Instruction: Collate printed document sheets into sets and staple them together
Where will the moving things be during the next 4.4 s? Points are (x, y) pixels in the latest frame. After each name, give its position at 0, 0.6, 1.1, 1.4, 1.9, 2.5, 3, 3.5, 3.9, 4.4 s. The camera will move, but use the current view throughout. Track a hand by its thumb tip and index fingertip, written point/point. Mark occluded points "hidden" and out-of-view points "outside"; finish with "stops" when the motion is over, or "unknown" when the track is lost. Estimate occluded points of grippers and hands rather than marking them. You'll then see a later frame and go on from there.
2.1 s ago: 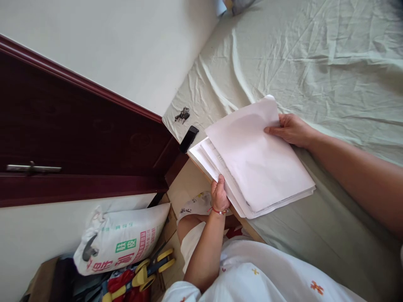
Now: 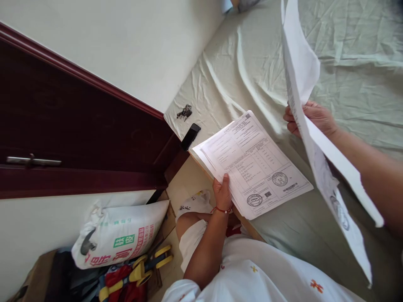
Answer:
stack of white printed sheets: (253, 166) (260, 160) (260, 160) (260, 157) (256, 167) (272, 148) (265, 157) (267, 161) (265, 154) (265, 154)
right hand: (287, 105)/(288, 109) (270, 125)/(274, 120) (267, 135)/(267, 128) (269, 127)/(270, 125) unknown

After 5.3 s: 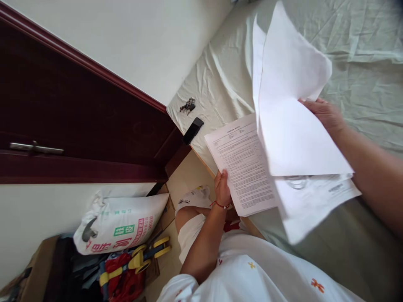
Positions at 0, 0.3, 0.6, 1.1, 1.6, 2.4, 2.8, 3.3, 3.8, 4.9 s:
stack of white printed sheets: (283, 143) (281, 144) (263, 148) (264, 150) (264, 152) (264, 154) (264, 153) (263, 156) (260, 155) (262, 158)
left hand: (224, 169)/(228, 164) (226, 169)/(230, 164) (227, 170)/(232, 166) (225, 171)/(229, 168) (231, 174)/(234, 169) (234, 177)/(238, 172) (234, 176)/(235, 168) (234, 175)/(233, 167) (234, 173)/(233, 164) (232, 171)/(232, 168)
right hand: (297, 103)/(295, 98) (289, 110)/(288, 107) (276, 124)/(274, 115) (275, 126)/(274, 122) (274, 127)/(271, 124) (274, 128)/(272, 126) (274, 128)/(274, 127) (271, 130)/(272, 129) (265, 136)/(270, 133) (269, 131)/(271, 125)

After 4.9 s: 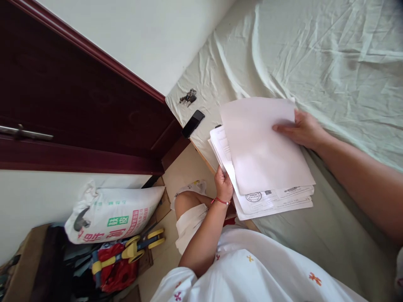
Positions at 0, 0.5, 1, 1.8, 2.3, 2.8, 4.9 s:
stack of white printed sheets: (263, 155) (267, 155) (269, 160) (270, 146) (258, 162) (276, 150) (257, 163)
right hand: (273, 128)/(275, 122) (273, 127)/(275, 123) (272, 130)/(271, 126) (283, 119)/(289, 113) unknown

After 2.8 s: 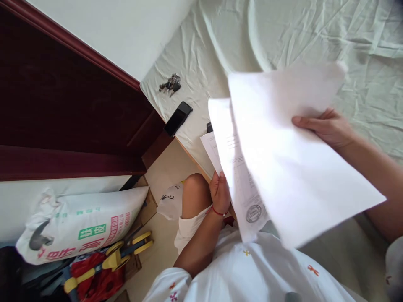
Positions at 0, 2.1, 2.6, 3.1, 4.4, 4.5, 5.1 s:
stack of white printed sheets: (280, 155) (258, 169) (272, 164) (262, 167) (260, 167) stops
left hand: (222, 172)/(230, 168) (224, 173)/(226, 161) (222, 173)/(228, 171) (222, 173)/(229, 175) (223, 172)/(231, 171) (223, 172)/(230, 171) (221, 171)/(229, 168)

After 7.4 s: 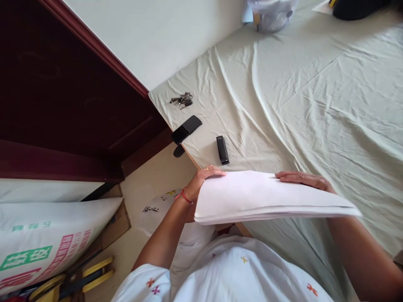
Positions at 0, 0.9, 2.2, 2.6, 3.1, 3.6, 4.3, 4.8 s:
stack of white printed sheets: (264, 197) (261, 162) (260, 167) (254, 175) (253, 194) (256, 196) (259, 190) (262, 195)
left hand: (222, 186)/(222, 176) (219, 172)/(212, 164) (228, 166)/(228, 159) (231, 177)/(237, 172) (225, 162)/(226, 150) (230, 167)/(228, 160) (221, 160)/(225, 158) (226, 163)/(224, 169)
right hand: (299, 192)/(282, 181) (281, 170)/(282, 161) (271, 164)/(265, 160) (275, 167)/(268, 169) (265, 171)/(265, 178) (269, 152)/(262, 157) (272, 146)/(276, 156) (265, 156)/(263, 159)

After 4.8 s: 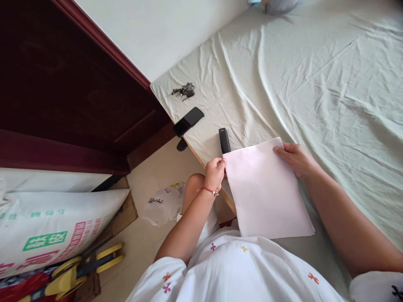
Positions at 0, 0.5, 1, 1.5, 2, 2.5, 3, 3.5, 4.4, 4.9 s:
stack of white printed sheets: (266, 190) (268, 188) (270, 189) (272, 189) (271, 189) (271, 188) (272, 187) (272, 184) (260, 167) (262, 168)
left hand: (230, 157)/(227, 163) (227, 156)/(227, 162) (227, 155)/(223, 160) (230, 144)/(224, 156) (233, 148)/(220, 151) (236, 144)/(221, 148) (236, 146)/(221, 150) (210, 158)/(218, 165) (192, 139)/(187, 135) (190, 127)/(182, 115)
right hand: (270, 149)/(268, 152) (271, 146)/(276, 156) (274, 147)/(282, 155) (273, 148)/(281, 155) (273, 148)/(282, 154) (273, 148)/(282, 154) (273, 148)/(282, 154) (282, 142)/(274, 148) (278, 145)/(278, 150) (278, 143)/(279, 150)

